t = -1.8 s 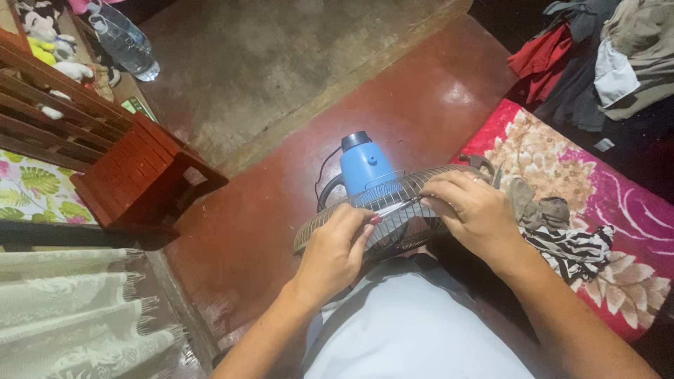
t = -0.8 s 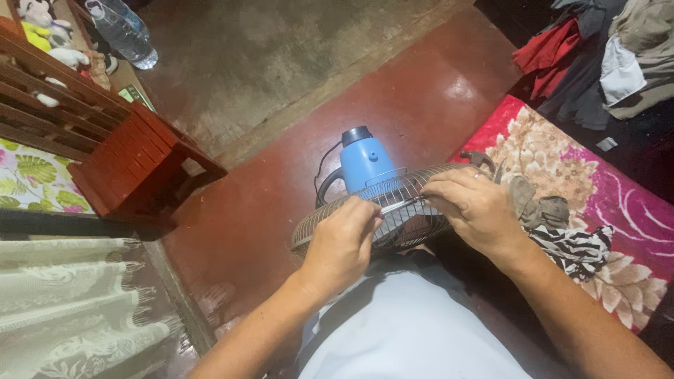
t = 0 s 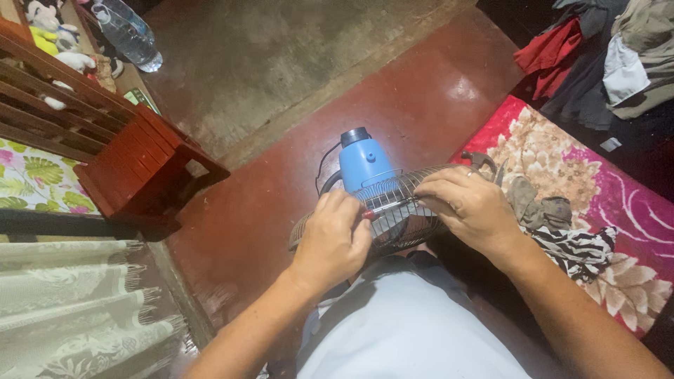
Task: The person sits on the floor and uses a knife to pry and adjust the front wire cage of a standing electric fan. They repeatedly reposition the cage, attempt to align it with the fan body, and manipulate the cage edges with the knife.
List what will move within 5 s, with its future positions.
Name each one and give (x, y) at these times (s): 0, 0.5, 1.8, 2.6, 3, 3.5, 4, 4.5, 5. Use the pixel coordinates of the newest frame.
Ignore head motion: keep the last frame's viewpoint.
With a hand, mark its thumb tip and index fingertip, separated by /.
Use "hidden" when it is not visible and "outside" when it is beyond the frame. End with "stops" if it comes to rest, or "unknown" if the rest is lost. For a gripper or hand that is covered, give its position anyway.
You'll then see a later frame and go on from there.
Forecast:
small red-handled screwdriver: (375, 213) (376, 213) (375, 214) (382, 211) (388, 208) (380, 213) (380, 214) (379, 215) (347, 213)
left hand: (365, 223)/(363, 212) (370, 216)/(368, 215) (370, 220)/(364, 216) (375, 218)/(373, 215) (373, 230)/(372, 224) (372, 219)/(370, 216) (378, 220)/(375, 215) (378, 222)/(364, 216) (353, 230)/(347, 214)

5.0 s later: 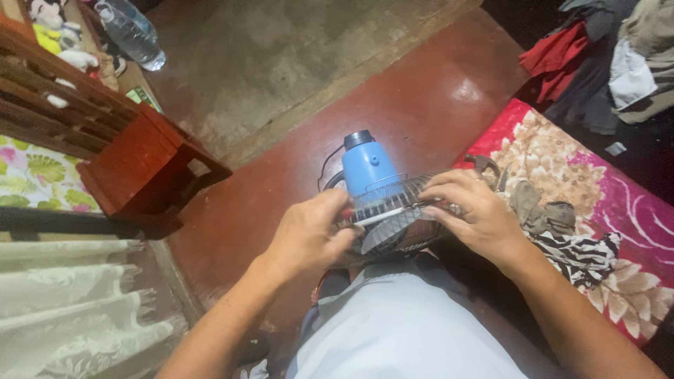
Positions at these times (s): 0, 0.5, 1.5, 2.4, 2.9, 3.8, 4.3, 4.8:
small red-handled screwdriver: (349, 213) (346, 229) (316, 237) (272, 260) (273, 275) (313, 254) (314, 253) (298, 248)
blue standing fan with wire cage: (386, 213) (392, 216) (391, 220) (387, 194) (378, 170) (379, 171) (374, 170) (387, 165)
left hand: (354, 230)/(349, 213) (337, 243)/(342, 233) (318, 243)/(317, 231) (295, 262)/(294, 260) (282, 261)/(285, 261) (314, 242)/(320, 240) (316, 243)/(321, 235) (304, 244)/(302, 238)
right hand: (428, 214)/(426, 196) (450, 205)/(447, 191) (472, 196)/(470, 185) (479, 194)/(475, 189) (431, 218)/(428, 210) (407, 233)/(402, 224) (399, 222)/(389, 219) (451, 197)/(445, 196)

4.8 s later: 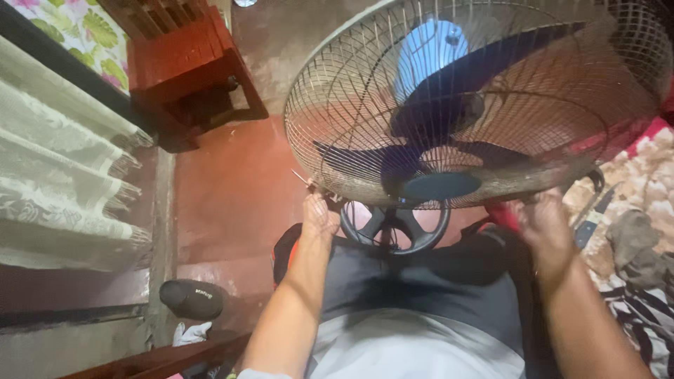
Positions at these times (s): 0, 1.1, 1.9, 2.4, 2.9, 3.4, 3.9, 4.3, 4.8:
small red-handled screwdriver: (311, 185) outside outside outside outside outside outside outside outside
blue standing fan with wire cage: (458, 105) outside outside outside outside outside outside outside outside
left hand: (319, 183)/(319, 177) outside outside outside outside outside outside outside outside
right hand: (530, 177)/(520, 175) outside outside outside outside outside stops

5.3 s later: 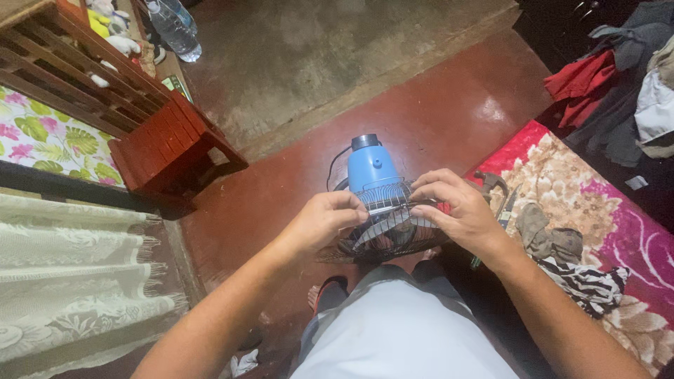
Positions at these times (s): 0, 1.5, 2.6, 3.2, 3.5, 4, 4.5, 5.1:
small red-handled screwdriver: (369, 212) (375, 215) (385, 213) (376, 215) (380, 214) (388, 214) (380, 216) (384, 212)
left hand: (363, 214)/(366, 220) (368, 215)/(362, 211) (374, 237)/(374, 226) (365, 211)/(371, 228) (376, 218)/(372, 227) (378, 231)/(373, 221) (373, 216)/(375, 233) (374, 230)/(368, 222)

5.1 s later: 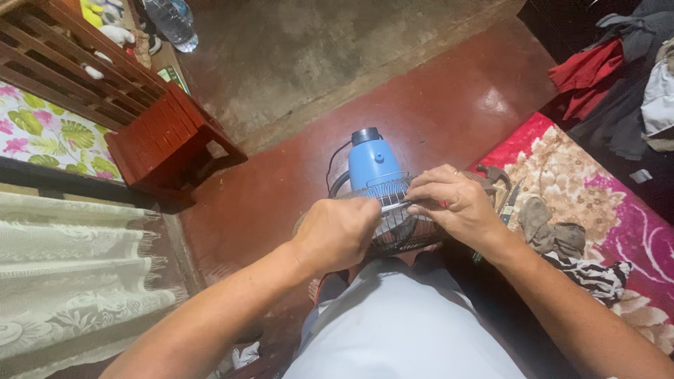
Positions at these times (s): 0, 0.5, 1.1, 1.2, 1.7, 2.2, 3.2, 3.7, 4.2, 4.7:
small red-handled screwdriver: (383, 208) (376, 210) (384, 210) (383, 210) (388, 213) (392, 212) (336, 218) (338, 218) (335, 226) (370, 221)
left hand: (373, 227)/(368, 219) (371, 206)/(369, 212) (378, 207)/(381, 229) (377, 207)/(380, 230) (386, 217)/(378, 221) (372, 226)/(374, 217) (332, 225)/(332, 215) (335, 226)/(333, 217) (333, 227)/(333, 218) (370, 227)/(366, 219)
right hand: (409, 213)/(408, 197) (412, 214)/(413, 197) (413, 213)/(413, 199) (413, 213)/(413, 199) (416, 217)/(415, 201) (415, 215)/(414, 199) (429, 201)/(429, 196) (431, 203)/(428, 191) (431, 207)/(430, 190) (425, 208)/(423, 192)

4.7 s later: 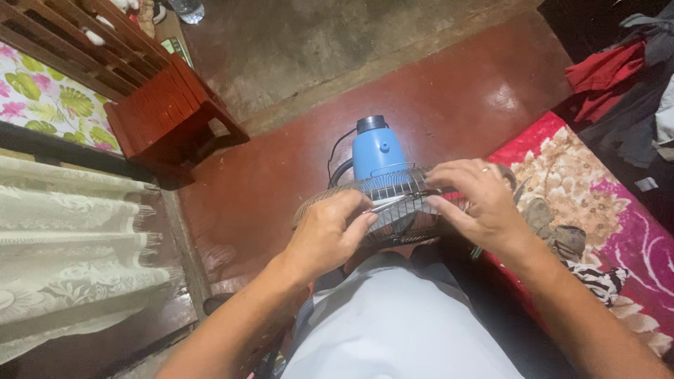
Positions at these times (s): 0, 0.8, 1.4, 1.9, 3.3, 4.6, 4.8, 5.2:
small red-handled screwdriver: (373, 211) (382, 209) (385, 206) (388, 205) (398, 202) (334, 204) (335, 213) (316, 230)
blue standing fan with wire cage: (394, 206) (394, 205) (397, 204) (397, 204) (403, 206) (410, 195) (412, 199) (392, 225)
left hand: (372, 217)/(368, 209) (380, 206)/(379, 211) (380, 205)/(376, 206) (383, 214)/(379, 210) (384, 227)/(384, 216) (333, 211)/(336, 200) (331, 217)/(336, 207) (318, 235)/(322, 232)
right hand: (430, 202)/(429, 185) (419, 206)/(419, 192) (418, 205)/(419, 191) (419, 206)/(420, 191) (421, 203)/(421, 191) (502, 180)/(495, 169) (503, 188)/(501, 176) (506, 202)/(502, 195)

